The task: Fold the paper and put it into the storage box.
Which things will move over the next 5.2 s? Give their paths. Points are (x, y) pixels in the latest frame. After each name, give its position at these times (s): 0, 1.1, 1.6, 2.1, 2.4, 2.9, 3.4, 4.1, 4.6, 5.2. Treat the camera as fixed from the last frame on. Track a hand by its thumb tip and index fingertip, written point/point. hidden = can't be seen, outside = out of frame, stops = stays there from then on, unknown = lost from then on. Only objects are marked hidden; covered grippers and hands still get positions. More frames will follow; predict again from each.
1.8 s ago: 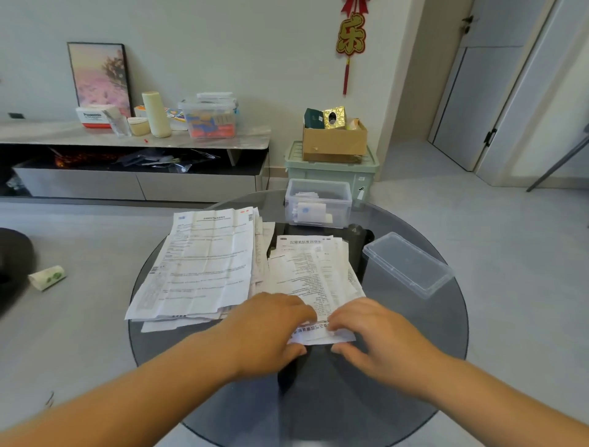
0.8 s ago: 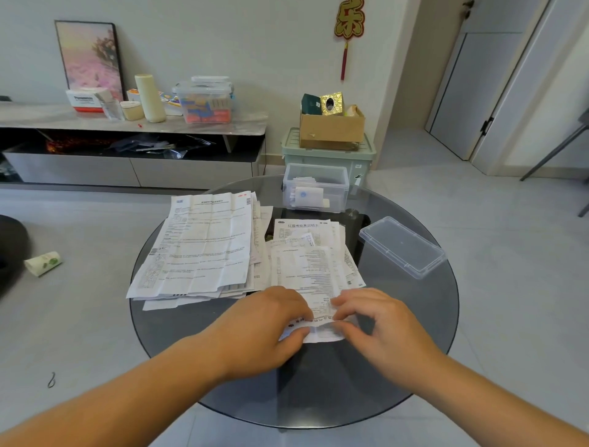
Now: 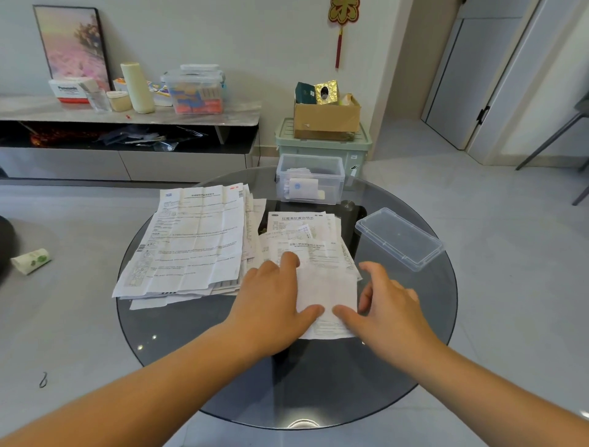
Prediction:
white printed paper leaflet: (322, 293) (332, 296) (321, 317) (329, 308) (328, 308) (322, 310) (333, 326) (342, 313) (340, 312) (341, 276)
left hand: (325, 301)/(301, 264) (321, 284)/(317, 275) (324, 322)/(325, 300) (328, 310)/(311, 306) (327, 316)/(304, 290) (329, 319)/(311, 293) (323, 336)/(328, 323) (345, 319)/(325, 316) (343, 311)/(332, 291) (343, 279)/(340, 266)
right hand: (333, 304)/(355, 261) (333, 309)/(334, 283) (338, 319)/(332, 320) (331, 309)/(338, 291) (330, 311)/(345, 289) (345, 314)/(343, 308) (328, 356)/(328, 314) (338, 322)/(346, 301) (338, 326)/(351, 303) (342, 272)/(345, 273)

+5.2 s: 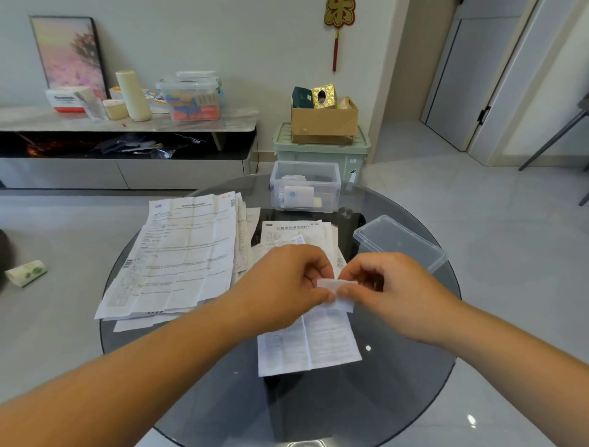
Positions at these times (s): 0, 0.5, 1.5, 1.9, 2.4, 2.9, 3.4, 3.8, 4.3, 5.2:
white printed paper leaflet: (336, 293) (308, 163) (296, 169) (296, 172) (300, 179) hidden hidden hidden hidden hidden
white leaflet with dense text columns: (306, 327) (306, 327) (306, 327) (306, 327) (306, 327) (306, 327) (306, 305) (307, 302) (308, 296) (320, 316)
left hand: (338, 296)/(334, 282) (303, 177)/(295, 160) (301, 207)/(297, 186) (299, 208)/(301, 175) (300, 206)/(304, 174) (294, 211)/(291, 196) (297, 393)/(306, 332) (299, 371)/(304, 338) (312, 359)/(303, 337) (309, 338)/(300, 273)
right hand: (337, 288)/(339, 289) (316, 161)/(315, 160) (301, 167)/(302, 168) (298, 170)/(298, 172) (310, 169)/(298, 175) (320, 208)/(314, 209) (325, 393)/(310, 337) (320, 386)/(312, 342) (321, 349)/(319, 346) (322, 334)/(327, 291)

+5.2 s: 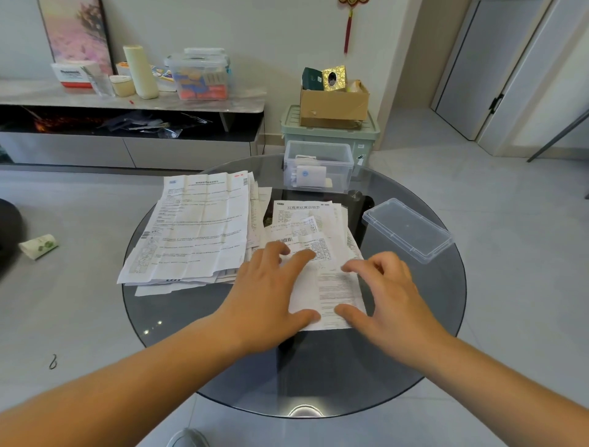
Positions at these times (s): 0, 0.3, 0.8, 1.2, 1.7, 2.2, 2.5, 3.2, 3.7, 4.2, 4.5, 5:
white leaflet with dense text columns: (324, 297) (318, 296) (318, 301) (326, 295) (334, 303) (332, 306) (333, 306) (336, 314) (338, 315) (338, 317) (337, 315) (342, 311)
left hand: (321, 309)/(314, 249) (325, 312)/(315, 263) (313, 279)/(316, 259) (330, 283)/(321, 307) (337, 314)/(308, 290) (332, 321)/(315, 295) (341, 313)/(339, 278) (329, 296)/(333, 309) (337, 322)/(315, 318) (336, 326)/(320, 299) (335, 323)/(335, 287) (351, 310)/(339, 292)
right hand: (334, 306)/(339, 266) (327, 324)/(317, 309) (328, 343)/(330, 312) (337, 319)/(338, 319) (337, 307)/(353, 263) (347, 318)/(346, 272) (347, 322)/(342, 283) (332, 362)/(333, 303) (340, 325)/(346, 301) (342, 335)/(352, 296) (348, 338)/(352, 303) (348, 320)/(361, 300)

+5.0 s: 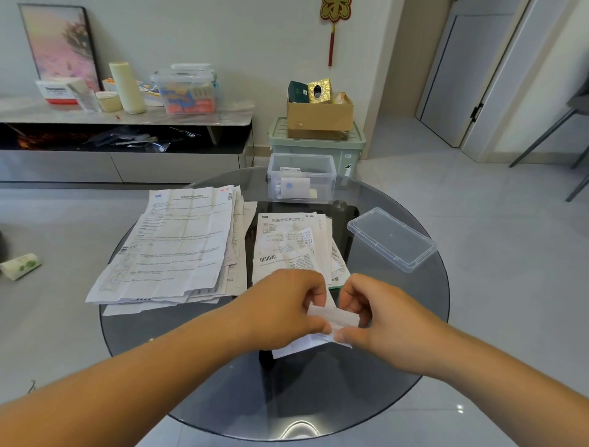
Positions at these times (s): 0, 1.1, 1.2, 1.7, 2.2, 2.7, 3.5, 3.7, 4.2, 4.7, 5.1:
white leaflet with dense text columns: (332, 323) (295, 156) (295, 156) (294, 156) (296, 157) (297, 158) (299, 163) hidden hidden hidden hidden
white leaflet with barcode: (294, 267) (294, 267) (294, 267) (294, 267) (294, 267) (294, 267) (294, 267) (294, 267) (294, 267) (299, 303) (302, 320)
left hand: (333, 324)/(321, 305) (300, 194)/(291, 170) (301, 195)/(292, 171) (299, 195)/(293, 176) (300, 194)/(296, 177) (299, 194)/(296, 178) (298, 195)/(300, 160) (298, 195)/(299, 163) (297, 184)/(296, 164) (314, 337)/(317, 305) (315, 370)/(319, 338)
right hand: (330, 334)/(342, 313) (301, 153)/(304, 153) (302, 153)/(305, 153) (302, 154)/(304, 156) (303, 154)/(305, 156) (303, 155)/(306, 156) (304, 152)/(298, 154) (305, 160)/(296, 164) (312, 169)/(308, 171) (315, 345)/(294, 313) (316, 380)/(305, 347)

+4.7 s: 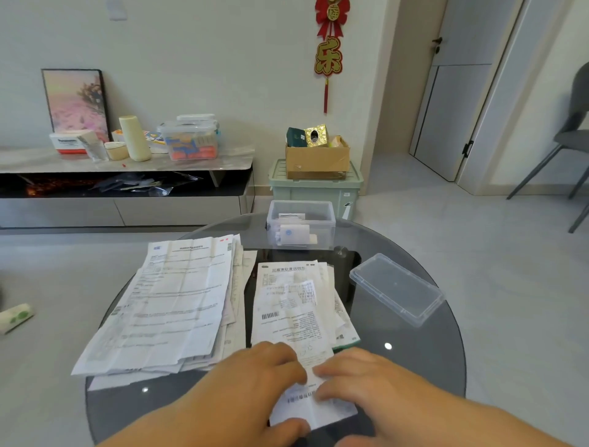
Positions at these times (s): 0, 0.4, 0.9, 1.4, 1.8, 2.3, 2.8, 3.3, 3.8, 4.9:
white leaflet with barcode: (302, 364) (306, 380) (308, 374) (307, 353) (304, 351) (313, 359) (315, 354) (311, 343) (322, 373) (310, 352)
left hand: (319, 418)/(321, 374) outside/(325, 416) (294, 411)/(278, 416) (307, 386)/(286, 332) (297, 381)/(279, 315) (293, 384)/(298, 342) (306, 394)/(300, 349) (312, 362)/(296, 322) (297, 365)/(306, 375) (309, 375)/(291, 341)
right hand: (321, 426)/(297, 384) outside/(309, 428) (322, 418)/(327, 403) (298, 373)/(312, 327) (307, 370)/(316, 314) (322, 375)/(318, 346) (332, 354)/(334, 345) (335, 340)/(330, 342) outside/(309, 384) (304, 369)/(316, 331)

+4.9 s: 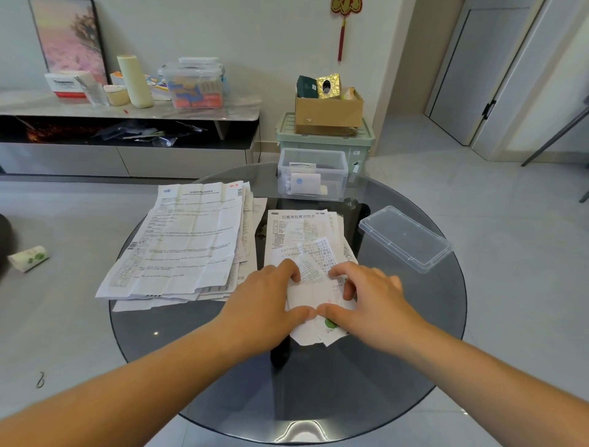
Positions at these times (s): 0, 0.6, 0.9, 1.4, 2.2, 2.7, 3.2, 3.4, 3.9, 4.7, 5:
white leaflet with barcode: (316, 295) (316, 302) (323, 298) (325, 316) (324, 322) (337, 313) (335, 315) (336, 316) (339, 319) (307, 144) (308, 149)
left hand: (319, 308)/(302, 277) (315, 315)/(307, 281) (322, 311)/(311, 288) (314, 311)/(321, 300) (328, 335)/(325, 319) (334, 315)/(308, 321) (334, 325)/(325, 294) (337, 326)/(330, 295) (343, 332)/(337, 307) (314, 154)/(303, 139) (312, 184)/(303, 156)
right hand: (314, 302)/(326, 270) (332, 306)/(323, 279) (325, 310)/(322, 276) (327, 331)/(329, 314) (348, 326)/(350, 327) (340, 322)/(346, 310) (338, 319)/(340, 302) (338, 325)/(337, 303) (339, 319)/(345, 306) (309, 141)/(311, 146) (311, 146)/(312, 150)

